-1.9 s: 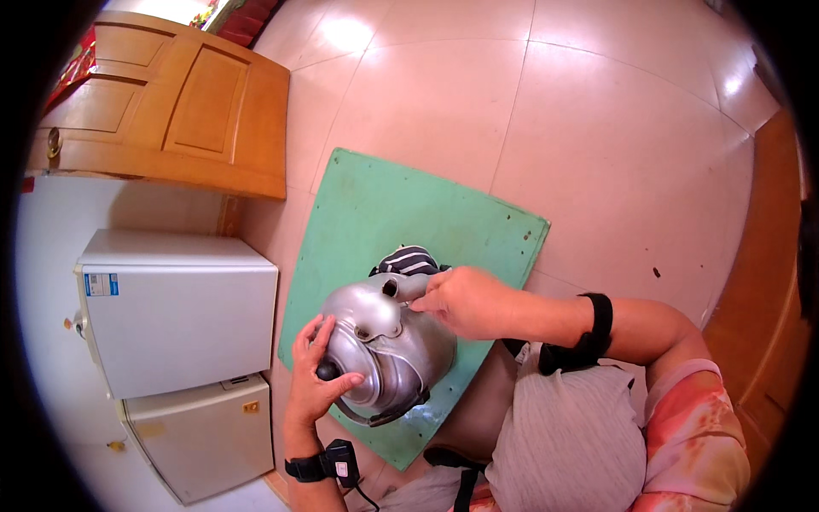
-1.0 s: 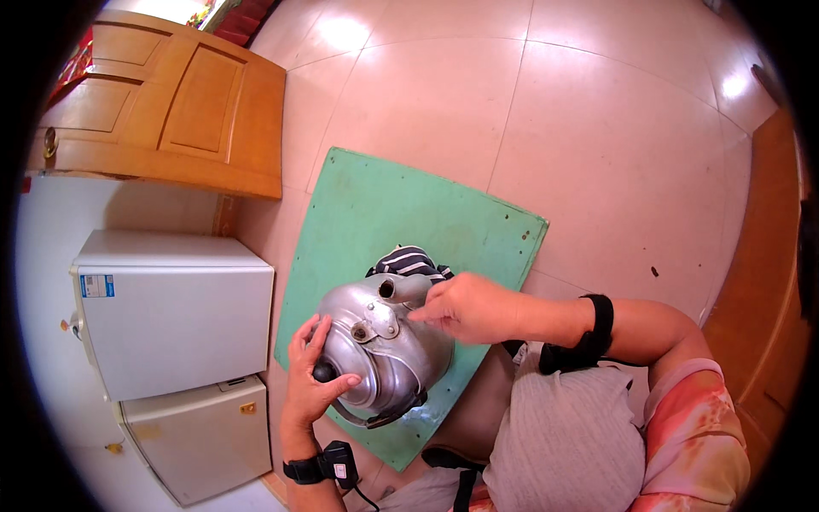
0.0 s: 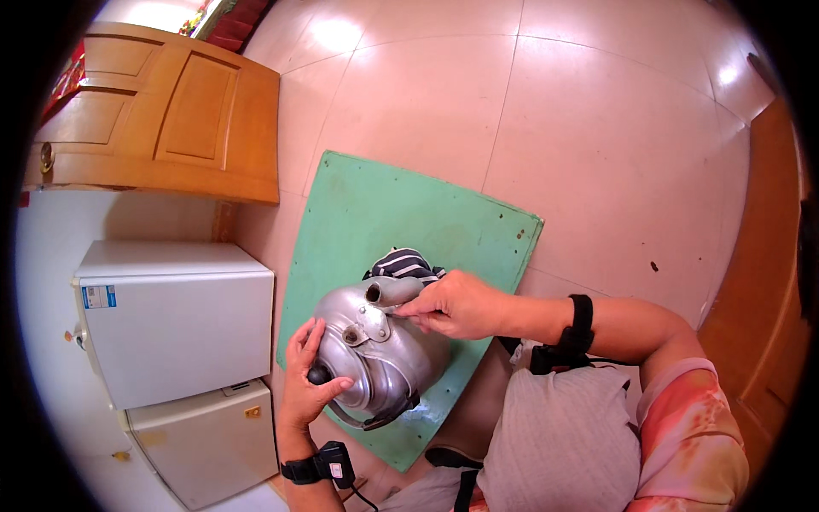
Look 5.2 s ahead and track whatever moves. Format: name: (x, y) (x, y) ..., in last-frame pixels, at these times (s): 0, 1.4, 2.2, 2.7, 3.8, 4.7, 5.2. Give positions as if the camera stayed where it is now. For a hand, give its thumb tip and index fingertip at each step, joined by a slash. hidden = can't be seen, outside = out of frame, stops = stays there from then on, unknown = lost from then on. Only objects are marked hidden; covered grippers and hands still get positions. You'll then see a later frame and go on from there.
silver metal kettle: (379, 351) (378, 351) (370, 351) (369, 352) (400, 332) (371, 358) (377, 357)
tapered metal scraper: (395, 312) (404, 339) (510, 267) (475, 293) (268, 230) (443, 294) (451, 289)
left hand: (356, 388)/(323, 322) (357, 386)/(324, 323) (365, 373)/(324, 334) (417, 420)/(399, 396) (329, 319)/(320, 295) (372, 372)/(344, 336) (368, 364)/(339, 332)
right hand: (423, 320)/(399, 315) (428, 339)/(405, 340) (486, 290)/(463, 257) (445, 316)/(442, 316) (307, 322)/(307, 295) (415, 331)/(415, 323) (414, 322)/(419, 317)

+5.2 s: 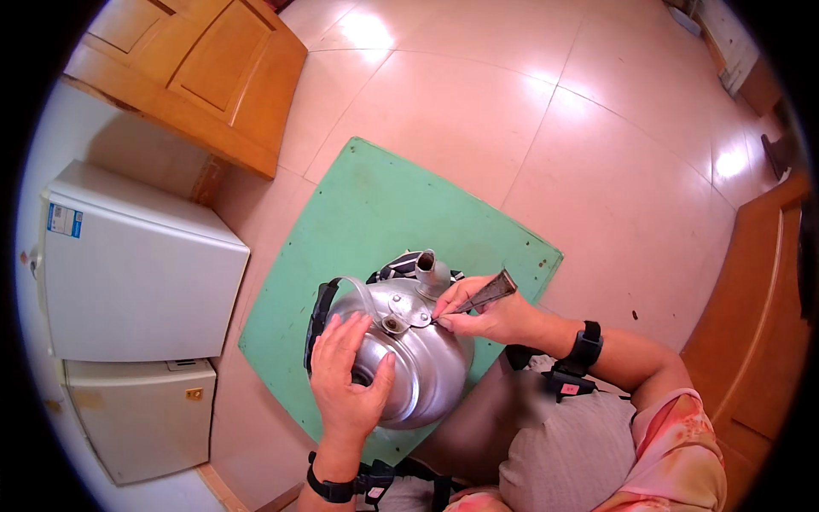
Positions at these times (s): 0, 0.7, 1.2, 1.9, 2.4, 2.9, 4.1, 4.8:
tapered metal scraper: (485, 294) (478, 286) (471, 291) (473, 285) (472, 283) (472, 283) (496, 305) (505, 313)
left hand: (389, 359)/(365, 321) (384, 360)/(364, 322) (381, 358)/(362, 320) (377, 358)/(359, 320) (374, 357)/(357, 319) (373, 358)/(358, 320) (419, 348)/(396, 307) (433, 340)/(408, 298)
right hand: (443, 322)/(447, 318) (441, 314)/(444, 315) (439, 318)/(437, 315) (435, 312)/(437, 313) (434, 314)/(437, 314) (435, 312)/(438, 313) (447, 321)/(458, 313) (457, 312)/(467, 308)

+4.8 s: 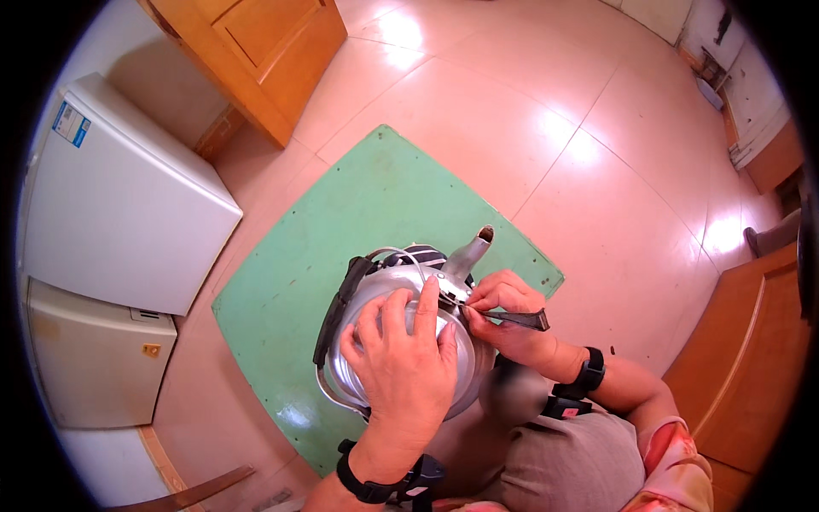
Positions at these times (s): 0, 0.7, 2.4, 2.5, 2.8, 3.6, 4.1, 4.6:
tapered metal scraper: (517, 319) (518, 321) (525, 293) (526, 292) (515, 303) (512, 299) (508, 291) (506, 286)
left hand: (445, 333)/(432, 284) (446, 331)/(429, 282) (444, 330)/(427, 280) (444, 330)/(427, 280) (444, 330)/(428, 280) (424, 334)/(409, 285) (414, 337)/(403, 286) (415, 336)/(404, 286)
right hand: (469, 311)/(482, 307) (471, 307)/(483, 307) (477, 301)/(485, 297) (476, 303)/(483, 298) (469, 305)/(480, 302) (465, 307)/(469, 304) stops

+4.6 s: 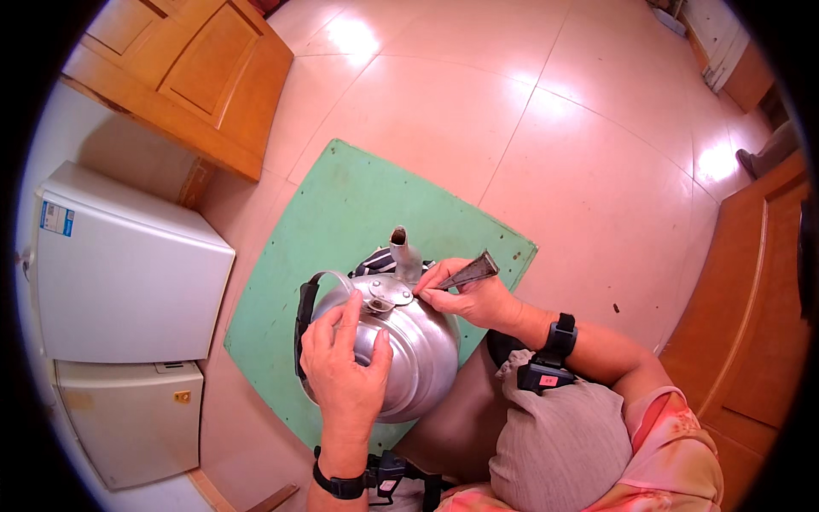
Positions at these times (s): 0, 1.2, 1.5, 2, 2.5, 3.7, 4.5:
silver metal kettle: (388, 346) (388, 344) (387, 343) (389, 342) (387, 344) (378, 347) (341, 369)
tapered metal scraper: (467, 273) (470, 284) (472, 283) (474, 288) (471, 283) (455, 291) (460, 265)
left hand: (382, 339)/(358, 295) (393, 337)/(366, 290) (392, 336)/(367, 289) (396, 335)/(370, 288) (391, 337)/(368, 291) (344, 351)/(333, 310) (307, 366)/(287, 336)
right hand: (426, 295)/(427, 297) (432, 301)/(437, 302) (432, 303)/(434, 300) (431, 304)/(437, 301) (431, 301)/(434, 295) (405, 320)/(404, 310) (451, 250)/(447, 244)

